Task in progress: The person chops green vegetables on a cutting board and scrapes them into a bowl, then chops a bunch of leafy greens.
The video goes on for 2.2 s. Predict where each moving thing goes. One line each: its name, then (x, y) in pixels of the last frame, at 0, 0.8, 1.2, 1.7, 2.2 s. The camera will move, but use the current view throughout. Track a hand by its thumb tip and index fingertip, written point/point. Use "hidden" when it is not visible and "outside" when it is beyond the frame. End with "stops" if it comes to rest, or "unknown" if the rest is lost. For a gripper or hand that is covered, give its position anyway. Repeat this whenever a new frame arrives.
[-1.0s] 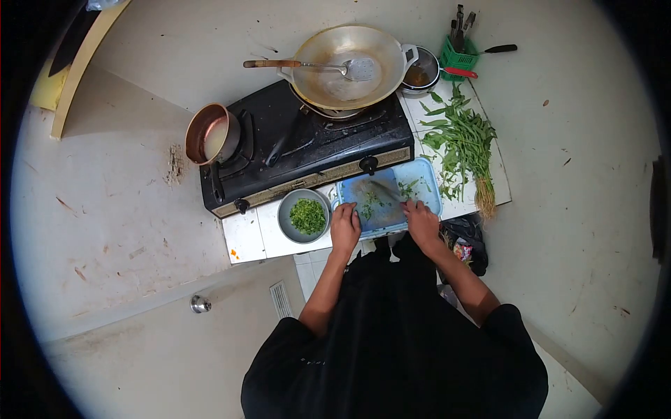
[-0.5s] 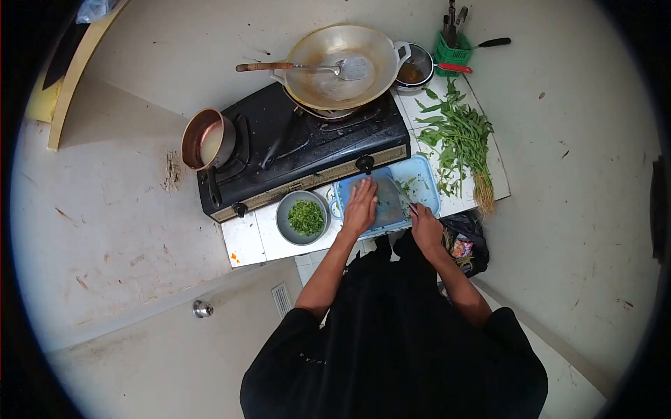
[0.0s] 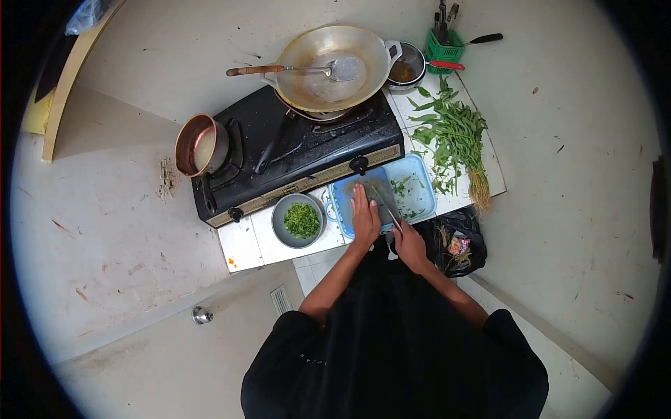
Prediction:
kitchen knife: (388, 209) (397, 212) (394, 211) (390, 213) (377, 222)
pinch of chopped greens: hidden hidden hidden (356, 197) (289, 217)
left hand: (373, 199)/(360, 183) (383, 203)/(381, 187) (365, 220)/(375, 206) (357, 195)/(359, 189) (286, 221)/(284, 208)
right hand: (395, 227)/(400, 221) (401, 228)/(404, 224) (399, 229)/(402, 225) (396, 232)/(399, 227) (385, 238)/(391, 234)

